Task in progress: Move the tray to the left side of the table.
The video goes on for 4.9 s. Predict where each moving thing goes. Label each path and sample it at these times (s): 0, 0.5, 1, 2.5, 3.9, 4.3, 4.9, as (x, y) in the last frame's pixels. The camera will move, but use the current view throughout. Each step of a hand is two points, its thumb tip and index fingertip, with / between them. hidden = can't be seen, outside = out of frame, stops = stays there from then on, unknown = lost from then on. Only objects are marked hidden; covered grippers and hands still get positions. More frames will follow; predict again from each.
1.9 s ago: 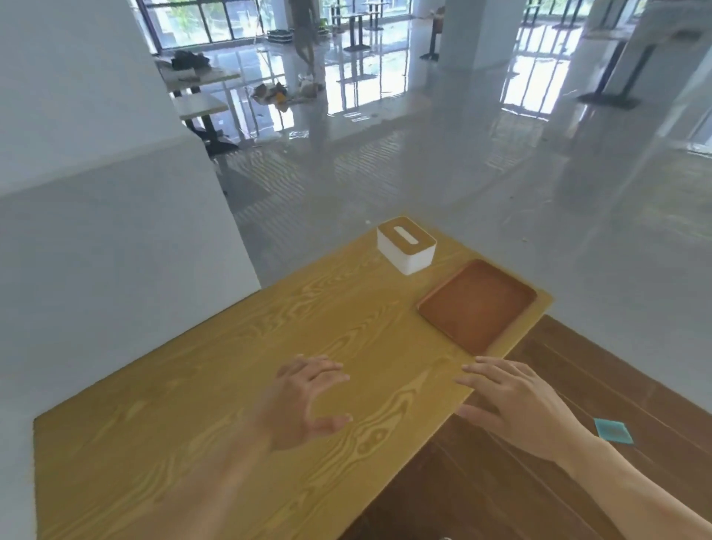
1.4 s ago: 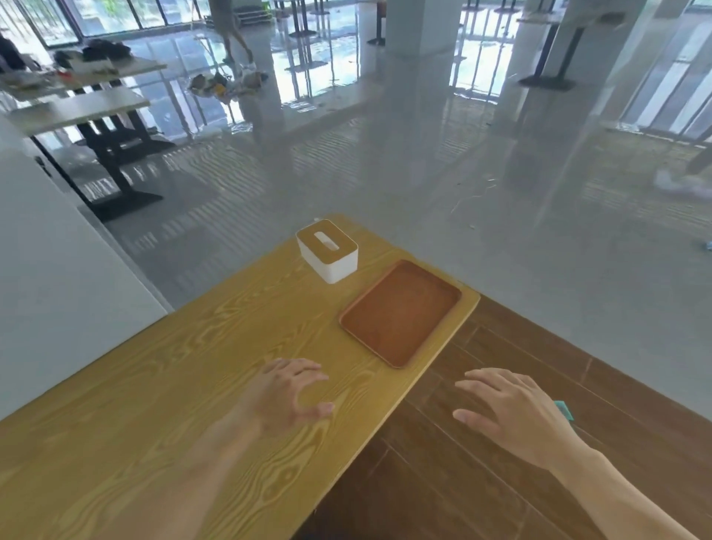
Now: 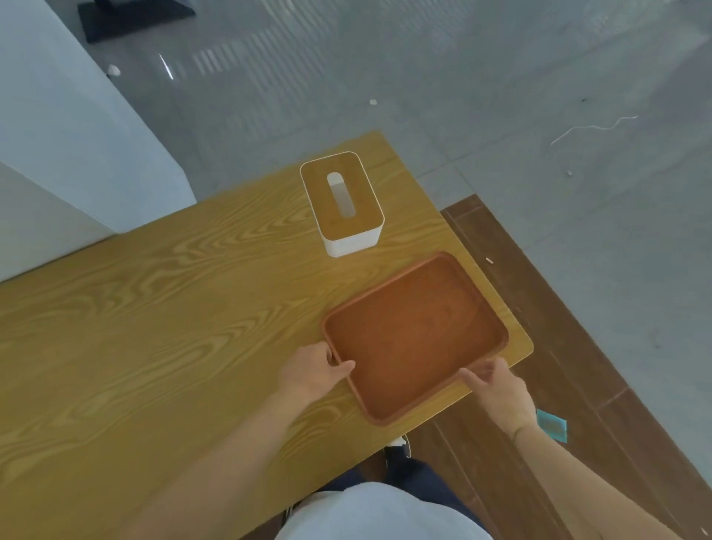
brown wooden tray: (415, 336) (415, 336) (406, 333) outside outside (1, 390) (60, 363)
left hand: (351, 361)/(327, 367) (337, 361)/(332, 356) (314, 360)/(305, 346) outside outside outside outside
right hand: (460, 367)/(477, 371) (473, 365)/(503, 342) (468, 367)/(498, 322) outside/(168, 497) (65, 441)/(113, 371) (94, 401)/(135, 355) (125, 387)/(176, 343)

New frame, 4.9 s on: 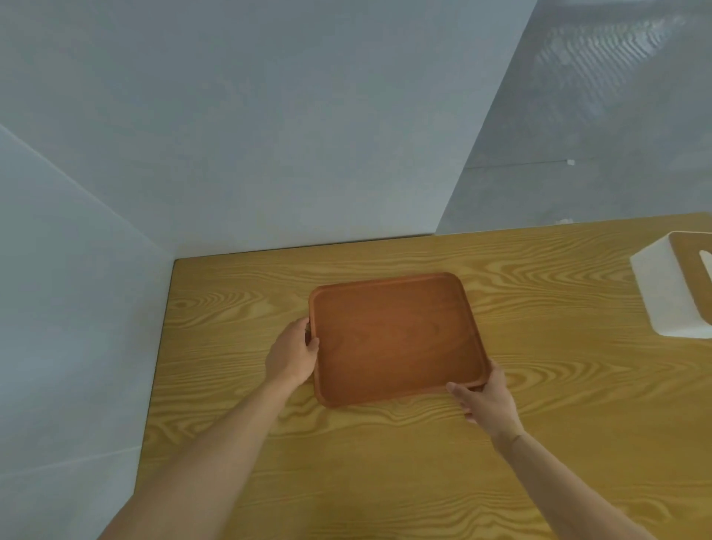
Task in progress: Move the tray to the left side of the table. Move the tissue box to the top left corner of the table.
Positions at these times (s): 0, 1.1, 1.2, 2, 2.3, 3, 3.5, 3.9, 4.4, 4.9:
brown wooden tray: (397, 338) (398, 336) (398, 330) (393, 284) (393, 285) (386, 286) (380, 286) stops
left hand: (315, 334)/(310, 318) (354, 405)/(311, 355) (355, 395)/(312, 346) (354, 345)/(314, 301) (351, 345)/(312, 300) (344, 346)/(306, 302) (326, 330)/(307, 301) (397, 366)/(391, 328) outside/(702, 492) outside
right hand: (447, 386)/(485, 359) (457, 396)/(485, 351) (457, 384)/(484, 341) (448, 331)/(471, 296) (444, 333)/(468, 297) (443, 333)/(463, 298) (440, 336)/(454, 317) (496, 382)/(494, 357) outside outside

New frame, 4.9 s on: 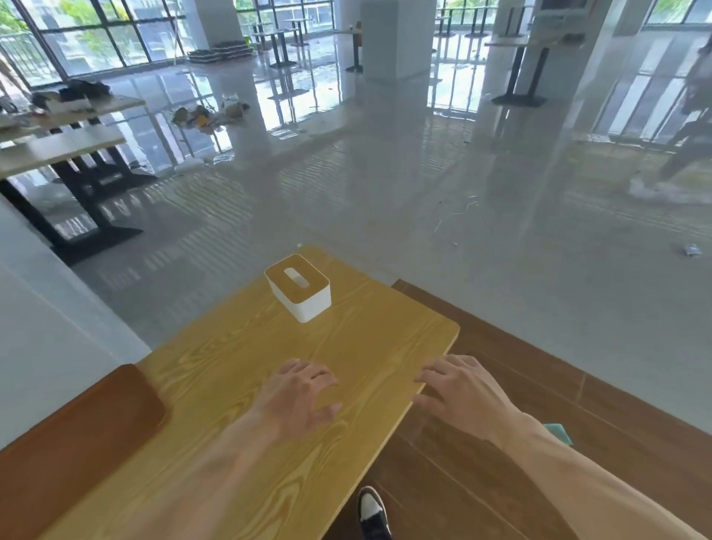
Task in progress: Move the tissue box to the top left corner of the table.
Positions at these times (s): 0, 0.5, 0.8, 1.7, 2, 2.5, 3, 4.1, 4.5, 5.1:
white tissue box with wooden lid: (298, 286) (298, 286) (298, 286) (299, 295) (299, 297) (311, 306) (313, 308) outside outside outside
left hand: (341, 402)/(336, 382) (320, 339)/(313, 330) (301, 326)/(293, 325) (274, 287)/(295, 254) (274, 296)/(302, 258) (304, 316)/(287, 278) (317, 321)/(286, 283) outside outside outside
right hand: (412, 396)/(414, 380) (372, 329)/(372, 319) (347, 307)/(346, 299) (291, 293)/(314, 260) (283, 301)/(313, 265) (339, 299)/(300, 267) (346, 293)/(303, 267) outside outside outside

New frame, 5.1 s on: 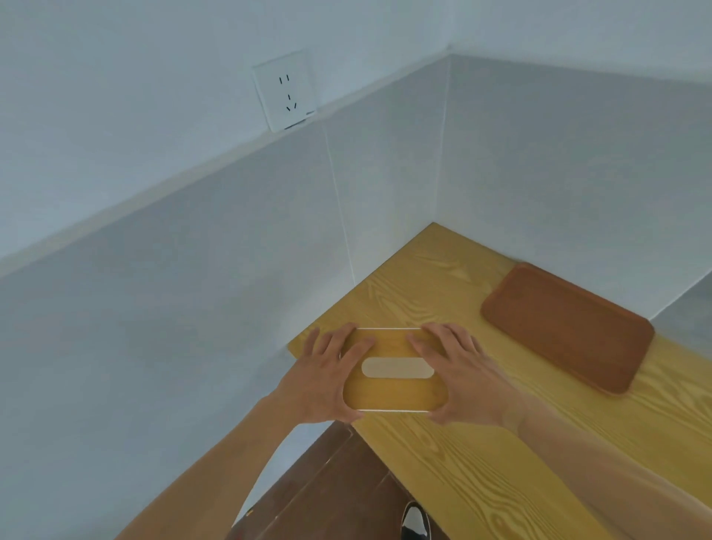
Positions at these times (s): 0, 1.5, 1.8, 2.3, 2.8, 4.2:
white tissue box with wooden lid: (396, 370) (389, 306) (388, 302) (391, 303) (409, 271) (447, 222)
left hand: (366, 411)/(372, 333) (355, 320)/(392, 280) (357, 324)/(379, 284) (355, 346)/(370, 309) (385, 305)/(397, 274) (419, 247)/(436, 225)
right hand: (427, 415)/(413, 334) (390, 338)/(411, 287) (381, 343)/(403, 301) (377, 354)/(394, 321) (396, 307)/(412, 283) (440, 255)/(450, 231)

